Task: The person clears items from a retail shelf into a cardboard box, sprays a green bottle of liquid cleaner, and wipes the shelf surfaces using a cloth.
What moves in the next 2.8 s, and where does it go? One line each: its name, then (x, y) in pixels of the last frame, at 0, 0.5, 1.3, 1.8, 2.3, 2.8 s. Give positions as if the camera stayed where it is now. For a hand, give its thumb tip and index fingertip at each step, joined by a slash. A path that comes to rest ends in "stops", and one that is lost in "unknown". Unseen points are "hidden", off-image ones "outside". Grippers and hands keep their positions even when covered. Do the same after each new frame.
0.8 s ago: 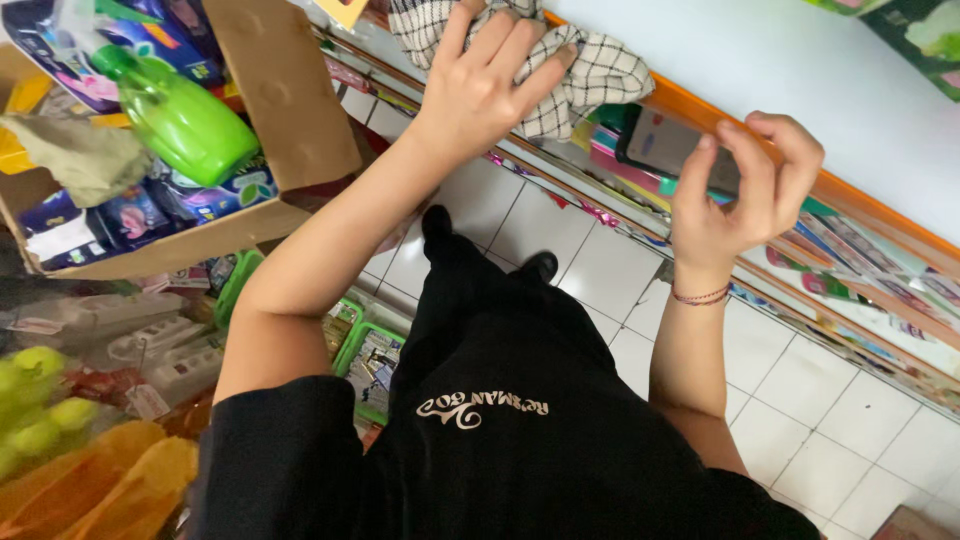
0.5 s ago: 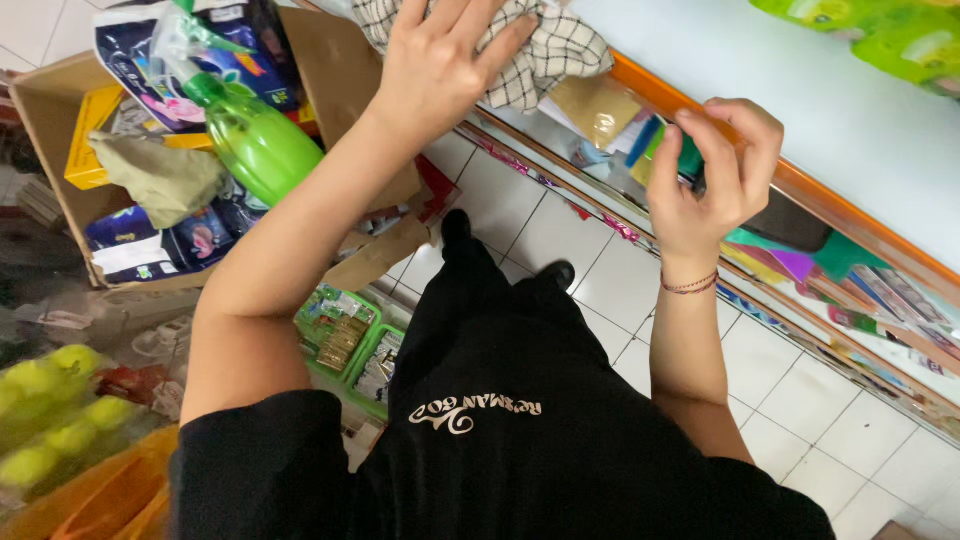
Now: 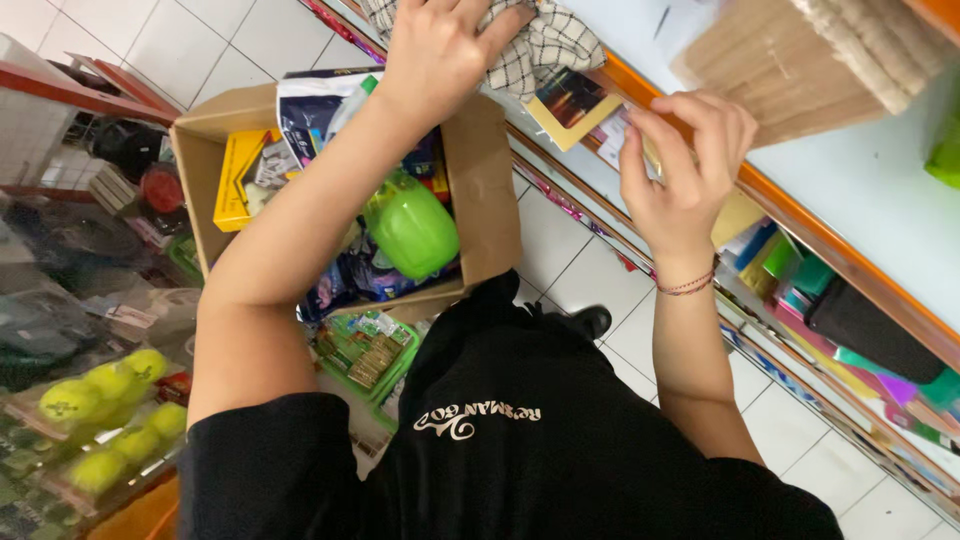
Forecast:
black-and-white checkered cloth: (502, 36) outside (547, 29) (622, 79) (763, 186) (829, 238)
left hand: (488, 34)/(515, 11) (374, 24)/outside outside (618, 102)/(636, 100) (768, 225)/(822, 228) (840, 271)/(903, 278)
right hand: (631, 128)/(638, 116) (596, 83)/(572, 53) (664, 116)/(671, 104) (755, 199)/(765, 186) (867, 289)/(887, 279) outside

